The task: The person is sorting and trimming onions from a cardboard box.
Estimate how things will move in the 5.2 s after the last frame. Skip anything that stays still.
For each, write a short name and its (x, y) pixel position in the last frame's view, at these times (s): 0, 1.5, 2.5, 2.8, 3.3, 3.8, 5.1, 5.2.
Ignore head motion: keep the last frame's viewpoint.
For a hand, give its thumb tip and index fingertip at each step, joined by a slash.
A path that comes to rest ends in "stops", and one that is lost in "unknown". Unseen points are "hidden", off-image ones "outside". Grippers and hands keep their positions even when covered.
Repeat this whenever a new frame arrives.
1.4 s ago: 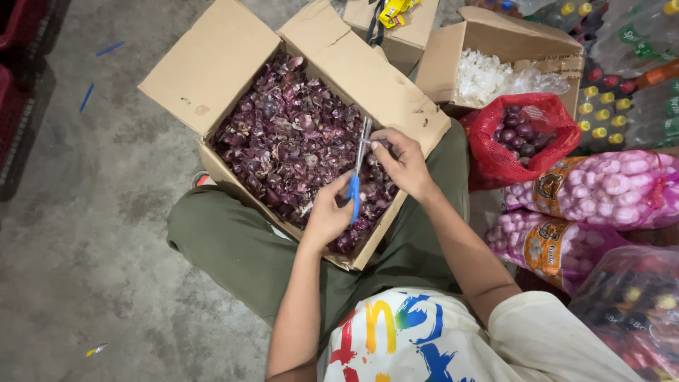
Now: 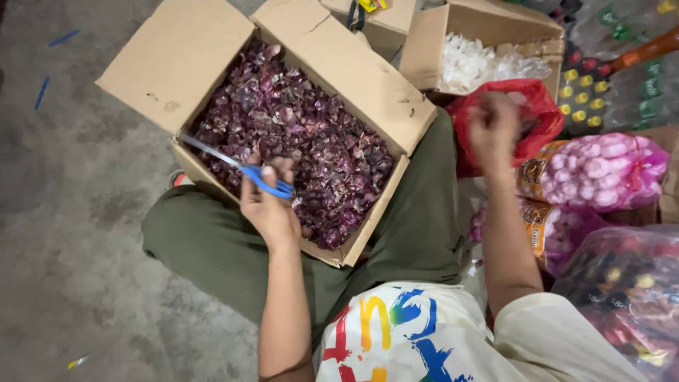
blue-handled scissors: (244, 169) (333, 161) (336, 163) (307, 155) (298, 157) (303, 156) (286, 159) (291, 158)
small red onion: hidden (352, 111) (355, 130) (343, 147) (332, 170) (329, 174) (331, 171) (336, 174)
left hand: (274, 168)/(261, 154) (336, 186)/(325, 154) (336, 189)/(323, 154) (336, 174)/(326, 153) (319, 171)/(316, 154) (324, 172)/(321, 156) (312, 167)/(304, 158) (321, 170)/(310, 158)
right hand: (477, 109)/(484, 96) (370, 113)/(353, 102) (365, 124)/(349, 122) (341, 159)/(333, 135) (329, 182)/(321, 160) (332, 176)/(325, 169) (331, 184)/(324, 161) (337, 185)/(328, 161)

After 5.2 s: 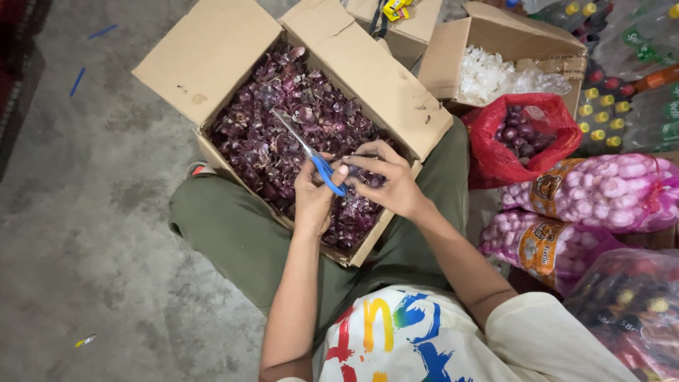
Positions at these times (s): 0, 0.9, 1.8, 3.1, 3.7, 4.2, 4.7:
blue-handled scissors: (312, 155) (308, 154) (348, 159) (310, 153) (360, 163) stops
small red onion: (355, 172) (346, 167) (426, 126) hidden hidden hidden hidden
small red onion: hidden hidden hidden (365, 145) (377, 121) (370, 137) (378, 132)
left hand: (341, 167)/(330, 155) (323, 162)/(325, 155) (363, 181)/(357, 162) (323, 163)/(307, 159) (361, 185)/(350, 153) stops
right hand: (356, 182)/(349, 158) (361, 184)/(354, 145) (420, 139)/(420, 121) (366, 144)/(361, 140) (393, 126)/(383, 111) (378, 147)/(370, 125) (383, 143)/(387, 124)

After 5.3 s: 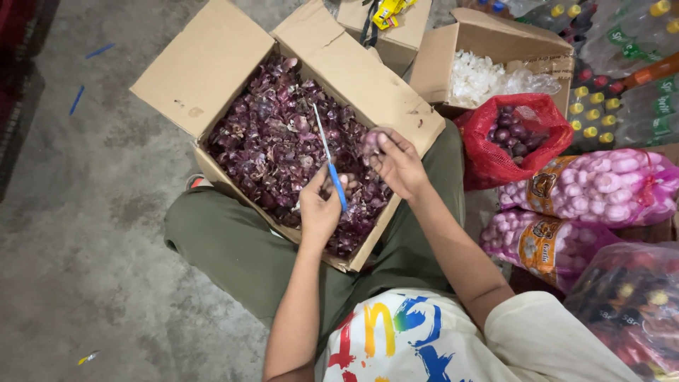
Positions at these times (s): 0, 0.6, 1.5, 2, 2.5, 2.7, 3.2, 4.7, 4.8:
blue-handled scissors: (330, 162) (296, 157) (283, 157) (345, 170) (350, 173) stops
small red onion: (375, 140) (518, 112) hidden hidden hidden hidden hidden hidden hidden
small red onion: hidden hidden (330, 171) (370, 130) (377, 134) (375, 140) (369, 155) (373, 144) (370, 141)
left hand: (345, 178)/(335, 157) (318, 171)/(306, 152) (297, 168)/(284, 150) (341, 195)/(333, 162) (345, 199)/(340, 165) (344, 199)/(339, 163) (349, 202)/(347, 165) (357, 195)/(351, 164) (353, 193)/(343, 161)
right hand: (382, 139)/(374, 131) (515, 106)/(527, 94) (327, 186)/(322, 169) (368, 143)/(374, 116) (381, 140)/(375, 117) (381, 144)/(375, 127) (377, 154)/(367, 146) (386, 130)/(369, 140) (386, 133)/(366, 132)

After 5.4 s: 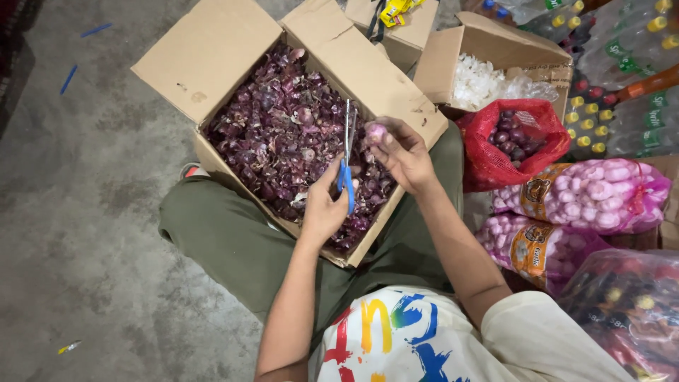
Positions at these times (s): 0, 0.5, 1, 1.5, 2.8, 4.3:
blue-handled scissors: (346, 162) (354, 167) (320, 153) (336, 159) (352, 170) (268, 155)
small red onion: (375, 134) (373, 142) (349, 164) (351, 170) (366, 157) hidden
left hand: (356, 184)/(348, 155) (359, 185)/(355, 160) (345, 172)/(328, 149) (353, 181)/(342, 155) (364, 193)/(359, 170) (283, 159)/(282, 147)
right hand: (389, 137)/(381, 122) (385, 140)/(377, 128) (359, 158)/(353, 154) (353, 171)/(346, 156) (364, 170)/(370, 152) (314, 220)/(305, 216)

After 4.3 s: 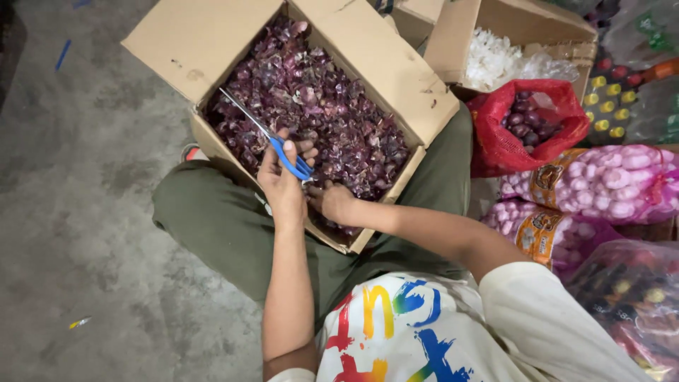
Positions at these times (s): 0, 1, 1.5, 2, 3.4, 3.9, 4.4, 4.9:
blue-handled scissors: (273, 139) (362, 154) (353, 152) (356, 152) (367, 160) (369, 160) (369, 162) (362, 154)
small pinkish onion: hidden (385, 98) (361, 134) (373, 129) (382, 136) (383, 144) (387, 146) (391, 129)
left hand: (289, 143)/(288, 130) (361, 177)/(356, 152) (357, 172)/(345, 145) (357, 174)/(355, 149) (358, 182)/(363, 155) (355, 185)/(356, 143) (354, 186)/(356, 146) (356, 182)/(349, 140)
right hand: (320, 205)/(310, 201) (399, 103)/(387, 82) (371, 135)/(357, 116) (381, 127)/(367, 113) (386, 114)/(381, 137) (378, 129)/(383, 153) (381, 132)/(390, 153) (392, 112)/(382, 139)

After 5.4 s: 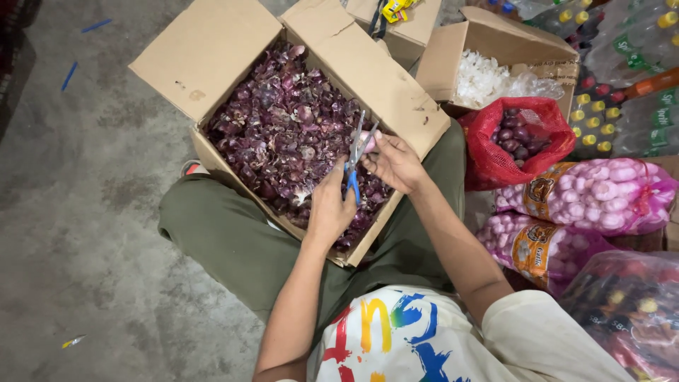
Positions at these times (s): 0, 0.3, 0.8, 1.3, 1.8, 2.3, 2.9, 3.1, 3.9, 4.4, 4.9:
blue-handled scissors: (352, 166) (350, 167) (350, 167) (347, 164) (316, 157) (307, 157) (358, 173) (360, 175) (265, 158) (267, 155) (297, 155)
small pinkish onion: (368, 140) (365, 140) (361, 142) (372, 135) (348, 163) (369, 149) (375, 151) (376, 150) (461, 143) (512, 139) (512, 139)
left hand: (349, 187)/(341, 154) (348, 185)/(348, 161) (350, 185)/(343, 160) (356, 181)/(340, 152) (339, 171)/(324, 153) (324, 166)/(313, 152) (369, 194)/(367, 170) (370, 194)/(368, 175) (282, 161)/(281, 148) (283, 158)/(281, 145) (309, 164)/(302, 149)
right hand: (381, 134)/(362, 135) (380, 135)/(361, 128) (373, 146)/(361, 127) (389, 130)/(372, 127) (359, 167)/(349, 151) (373, 152)/(366, 136) (385, 143)/(369, 142) (387, 141)/(370, 140) (481, 125)/(488, 114) (312, 216)/(313, 216) (345, 183)/(339, 170)

